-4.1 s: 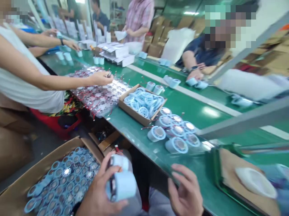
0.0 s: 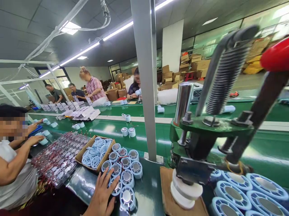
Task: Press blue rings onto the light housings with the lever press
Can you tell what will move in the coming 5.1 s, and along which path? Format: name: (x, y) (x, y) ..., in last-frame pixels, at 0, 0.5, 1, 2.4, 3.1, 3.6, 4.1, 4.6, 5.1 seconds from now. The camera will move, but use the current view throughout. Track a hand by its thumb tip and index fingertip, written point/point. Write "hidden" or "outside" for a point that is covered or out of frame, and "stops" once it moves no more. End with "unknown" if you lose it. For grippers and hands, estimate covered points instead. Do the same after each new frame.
blue light housing: (132, 132) (132, 132) (134, 130) hidden hidden outside outside outside outside
blue light housing: (125, 131) (127, 133) (128, 135) (143, 202) (138, 182) stops
blue plastic ring: hidden hidden hidden hidden hidden (110, 188) outside stops
left hand: (111, 192)/(118, 177) (130, 136)/(131, 125) (135, 135)/(135, 128) (146, 210)/(148, 201) (98, 142)/(97, 142) (107, 176)/(110, 177) outside/(159, 210) outside/(157, 205) outside/(154, 209)

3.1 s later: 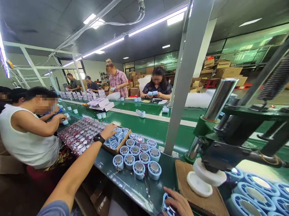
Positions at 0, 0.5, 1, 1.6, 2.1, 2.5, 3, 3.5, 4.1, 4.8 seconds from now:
blue light housing: hidden outside outside (177, 204) (176, 202) (198, 176) (203, 179) (201, 181) (202, 179) hidden
blue plastic ring: hidden (135, 162) (172, 203) (175, 202) (175, 201) (194, 172) (202, 175) (201, 177) (203, 177) hidden
left hand: (119, 127)/(118, 127) (133, 152)/(134, 155) (172, 209)/(175, 191) (173, 211)/(177, 184) (175, 213)/(172, 189) (203, 184)/(198, 166) (211, 192)/(196, 158) (206, 192)/(195, 162) (163, 187)/(169, 174) (171, 185)/(169, 176)

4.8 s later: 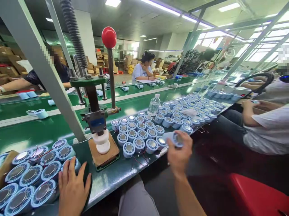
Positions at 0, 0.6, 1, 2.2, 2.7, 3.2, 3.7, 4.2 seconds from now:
blue light housing: (72, 166) (78, 176) (77, 177) hidden hidden (102, 179) (107, 179) (98, 185)
blue plastic ring: hidden hidden hidden hidden hidden hidden (84, 195) (95, 191)
left hand: (85, 173)/(84, 165) (76, 184)/(80, 170) outside unknown

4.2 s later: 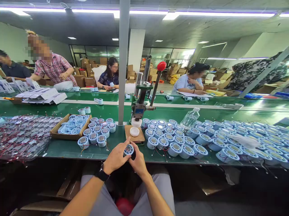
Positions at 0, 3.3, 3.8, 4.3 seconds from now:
right hand: (130, 157)/(129, 142) outside outside outside/(196, 207)

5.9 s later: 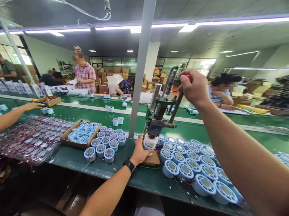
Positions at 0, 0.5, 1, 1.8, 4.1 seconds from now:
blue light housing: (149, 146) (129, 154) (127, 149) (178, 158) hidden
blue plastic ring: (149, 145) (129, 153) (127, 148) (183, 157) hidden
blue light housing: (121, 120) (121, 120) (121, 120) hidden (181, 122)
left hand: (155, 151)/(144, 133) (132, 159)/(130, 146) (88, 131)/(85, 136) (126, 158)/(129, 155) (129, 169)/(130, 158)
right hand: (186, 73)/(180, 75) (183, 72)/(182, 73) (128, 156)/(124, 147) (179, 161)/(178, 149) (180, 125)/(182, 126)

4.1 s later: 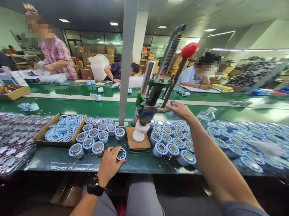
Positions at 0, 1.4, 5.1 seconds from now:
blue plastic ring: (121, 154) (125, 160) hidden
blue light housing: (171, 106) (146, 164) hidden
left hand: (121, 158)/(122, 148) (125, 165)/(125, 150) (51, 149)/(52, 141)
right hand: (169, 109)/(171, 109) (143, 165)/(146, 154) (129, 166)/(128, 156)

